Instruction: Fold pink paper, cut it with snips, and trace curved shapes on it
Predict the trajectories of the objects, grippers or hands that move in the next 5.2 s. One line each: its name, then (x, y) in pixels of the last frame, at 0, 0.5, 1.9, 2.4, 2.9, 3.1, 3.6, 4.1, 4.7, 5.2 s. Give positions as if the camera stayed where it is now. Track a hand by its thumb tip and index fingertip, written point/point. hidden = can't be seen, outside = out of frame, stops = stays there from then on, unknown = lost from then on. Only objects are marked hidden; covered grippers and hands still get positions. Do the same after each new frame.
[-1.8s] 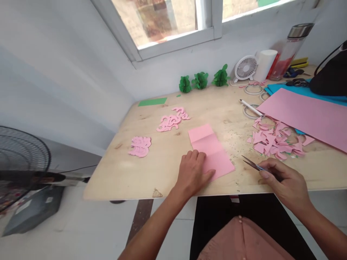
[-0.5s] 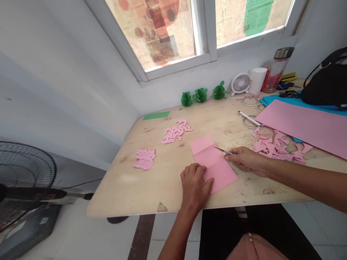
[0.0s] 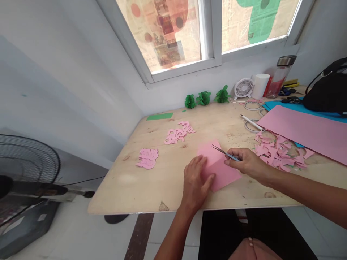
blue-handled thread snips: (228, 155) (233, 129) (222, 158) (230, 156) (238, 160) (237, 161) (240, 161) (239, 161) (242, 167) (243, 173)
folded pink paper strip: (219, 168) (215, 156) (208, 161) (209, 160) (209, 158) (211, 163) (213, 166) stops
left hand: (210, 175)/(207, 160) (198, 160)/(197, 160) (211, 181)/(215, 170) (214, 177)/(216, 173) (212, 176)/(212, 171) (212, 177)/(211, 171) (213, 175)/(212, 163) (212, 174)/(212, 164) (212, 170)/(210, 160) (211, 170)/(211, 161)
right hand: (223, 163)/(230, 165) (226, 136)/(226, 139) (219, 165)/(224, 167) (226, 161)/(231, 165) (236, 162)/(248, 168) (236, 163)/(247, 167) (239, 164)/(248, 169) (239, 165)/(247, 169) (243, 171)/(251, 173) (245, 177)/(252, 178)

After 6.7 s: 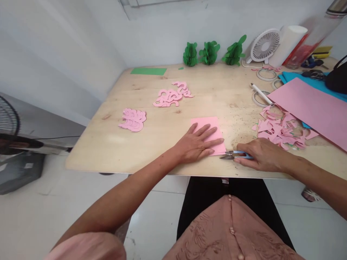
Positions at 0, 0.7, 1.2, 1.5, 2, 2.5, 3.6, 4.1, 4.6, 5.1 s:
blue-handled thread snips: (235, 155) (231, 156) (226, 157) (220, 168) (243, 154) (244, 153) (234, 154) (230, 157) stops
left hand: (214, 152)/(222, 141) (213, 151)/(223, 141) (214, 151)/(222, 140) (213, 152)/(222, 140) (206, 146)/(207, 135) (207, 147)/(203, 140) (211, 143)/(205, 140) (207, 138)/(213, 125) (210, 147)/(218, 135) (210, 144)/(218, 133)
right hand: (237, 159)/(244, 159) (233, 160)/(240, 160) (229, 161)/(235, 159) (225, 171)/(230, 168) (243, 159)/(253, 163) (244, 159)/(251, 163) (236, 158)/(244, 160) (232, 161)/(237, 161) (231, 160)/(237, 161) (229, 159)/(236, 160)

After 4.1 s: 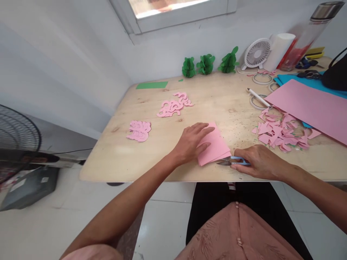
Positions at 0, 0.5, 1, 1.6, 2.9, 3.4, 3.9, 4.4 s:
blue-handled thread snips: (232, 160) (231, 161) (230, 161) (230, 160) (228, 161) (227, 162) (226, 163) (221, 164)
left hand: (208, 143)/(213, 130) (212, 151)/(219, 140) (211, 149)/(219, 138) (212, 153)/(221, 143) (212, 153)/(222, 143) unknown
right hand: (235, 164)/(240, 164) (234, 164)/(239, 164) (231, 163)/(239, 163) (231, 164)/(239, 163) (229, 165)/(236, 164) (229, 165)/(234, 164) (227, 166)/(233, 165) (222, 167)/(230, 166)

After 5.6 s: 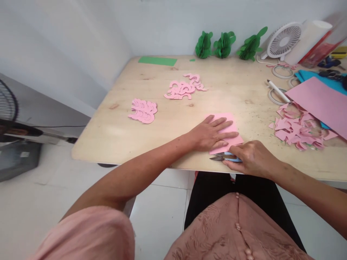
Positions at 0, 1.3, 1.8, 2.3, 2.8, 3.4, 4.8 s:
blue-handled thread snips: (226, 157) (275, 152) (263, 156) (242, 152) (257, 146) (259, 150) (289, 137)
folded pink paper strip: (225, 136) (230, 138) (224, 143) (215, 129) (212, 129) (213, 146) (256, 142)
left hand: (227, 144)/(237, 134) (228, 172)/(234, 155) (211, 129)/(210, 114) (201, 124)/(197, 114) (197, 128)/(192, 116) (192, 153)/(184, 152) (235, 152)/(240, 137)
right hand: (227, 158)/(236, 158) (274, 155)/(275, 164) (262, 160)/(261, 166) (246, 160)/(239, 153) (257, 150)/(250, 155) (254, 151)/(248, 156) (273, 139)/(268, 134)

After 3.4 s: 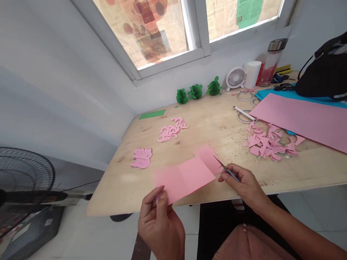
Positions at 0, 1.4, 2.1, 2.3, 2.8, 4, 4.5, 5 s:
blue-handled thread snips: (228, 171) (250, 153) (258, 148) (255, 150) (251, 153) (253, 154) (250, 152) (257, 149)
folded pink paper strip: (184, 179) (225, 164) (229, 160) (227, 161) (226, 165) (228, 168) (225, 167) (212, 164)
left hand: (163, 191)/(160, 191) (210, 178)/(210, 163) (207, 162)/(213, 159) (213, 164)/(217, 172) (209, 164)/(213, 176) (209, 164)/(213, 177) (206, 164)/(210, 177) (196, 163)/(198, 175)
right hand: (221, 174)/(222, 179) (236, 158)/(236, 153) (243, 151)/(244, 146) (240, 153)/(242, 148) (238, 157)/(240, 156) (239, 159)/(244, 160) (239, 156)/(241, 159) (256, 153)/(258, 147)

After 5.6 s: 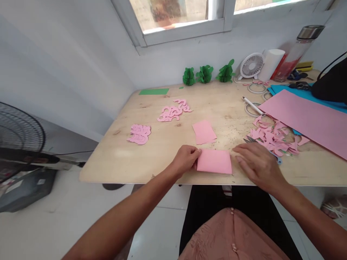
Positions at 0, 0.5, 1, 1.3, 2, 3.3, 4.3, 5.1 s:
folded pink paper strip: (215, 161) (207, 162) stops
left hand: (204, 152)/(197, 162) (200, 153)/(194, 160) (198, 152)/(194, 160) (197, 160)/(198, 157) (216, 195)/(214, 173) (210, 188)/(206, 166) (197, 188)/(192, 169) (205, 189)/(195, 171)
right hand: (240, 158)/(234, 153) (214, 165)/(207, 162) (212, 164)/(205, 159) (212, 164)/(205, 158) (214, 166)/(205, 158) stops

